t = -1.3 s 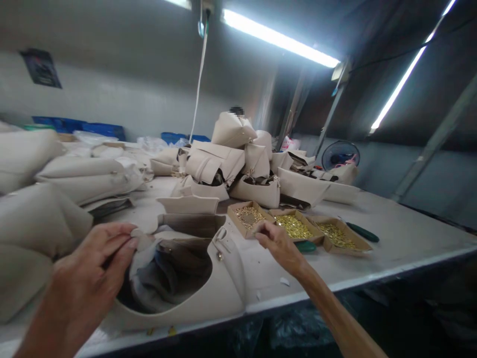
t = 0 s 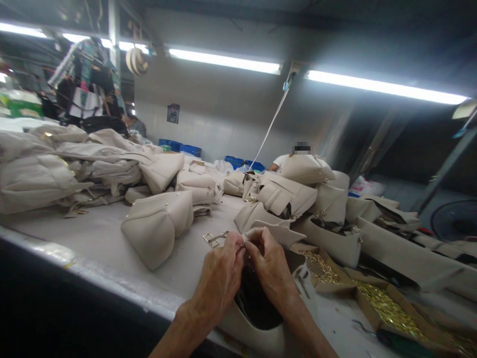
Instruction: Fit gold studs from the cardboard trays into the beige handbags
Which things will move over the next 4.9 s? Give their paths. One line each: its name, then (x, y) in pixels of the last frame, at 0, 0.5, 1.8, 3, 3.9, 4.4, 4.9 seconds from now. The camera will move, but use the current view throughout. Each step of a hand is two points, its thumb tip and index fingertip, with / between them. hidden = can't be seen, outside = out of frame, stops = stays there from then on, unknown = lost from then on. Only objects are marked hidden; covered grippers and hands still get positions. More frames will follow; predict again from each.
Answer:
beige handbag with gold buckle: (262, 296) (266, 303) (277, 315) (269, 314) (267, 308) (270, 280) (268, 280)
beige fabric bag lining: (256, 293) (254, 287) (249, 298) (241, 287) (240, 284) (243, 274) (245, 282)
left hand: (240, 248)/(245, 249) (222, 264)/(232, 259) (236, 261)/(244, 250) (235, 249)/(239, 250) (236, 253)/(243, 256) (240, 259)/(244, 263) (230, 261)/(236, 259)
right hand: (247, 241)/(247, 242) (256, 254)/(254, 259) (247, 264)/(246, 269) (238, 270)/(239, 279) (238, 271)/(241, 281) (238, 268)/(245, 273) (250, 275)/(248, 269)

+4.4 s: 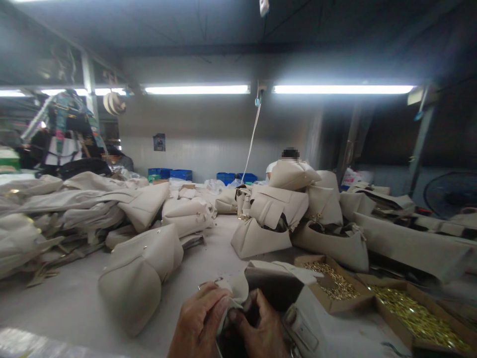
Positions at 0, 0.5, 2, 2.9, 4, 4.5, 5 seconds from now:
beige handbag with gold buckle: (270, 316) (266, 320) (259, 327) outside (266, 346) (265, 343) outside
beige fabric bag lining: (237, 316) (239, 329) hidden hidden hidden hidden hidden
left hand: (229, 299)/(236, 303) (218, 304)/(225, 300) (261, 271)/(256, 307) (275, 312)/(248, 316) (260, 308)/(255, 308) (267, 307)/(256, 310) (270, 304)/(259, 315)
right hand: (232, 308)/(242, 312) (244, 318)/(242, 310) (253, 310)/(254, 278) (272, 356)/(266, 301) (339, 286)/(337, 288) (321, 285)/(323, 280) (320, 280)/(322, 281)

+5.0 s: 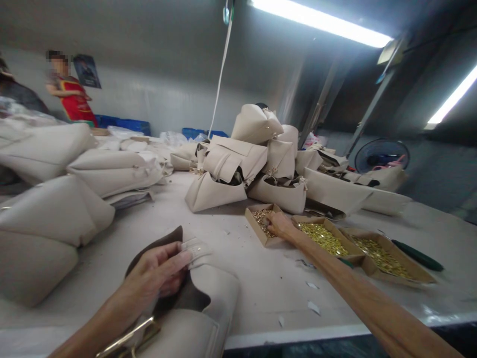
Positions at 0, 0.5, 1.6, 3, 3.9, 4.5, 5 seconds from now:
beige handbag with gold buckle: (186, 303) (166, 331) (154, 353) outside outside (171, 334) (184, 301)
small gold stud: hidden (215, 241) (182, 250) (180, 255) (182, 255) (181, 249) (190, 250)
left hand: (195, 253)/(188, 263) (188, 253)/(184, 261) (176, 256)/(175, 264) (175, 264)/(172, 270) (173, 262)/(170, 269) (176, 258)/(173, 268) unknown
right hand: (265, 223)/(267, 223) (223, 243)/(219, 246) (184, 248)/(196, 252) (179, 256)/(191, 256) (182, 252)/(196, 255) (184, 248)/(192, 250) (191, 254)/(198, 256)

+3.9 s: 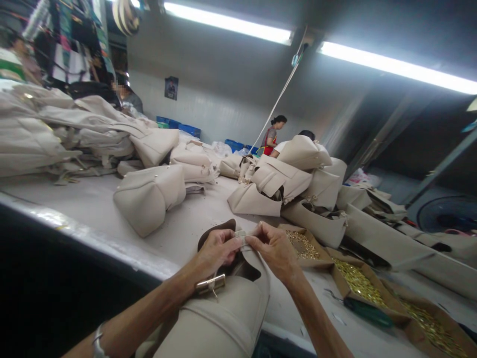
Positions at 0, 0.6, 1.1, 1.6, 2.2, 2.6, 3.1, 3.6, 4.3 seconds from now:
beige handbag with gold buckle: (225, 301) (238, 283) (243, 269) (241, 276) (231, 296) (230, 297) (229, 300) (228, 294) (243, 269)

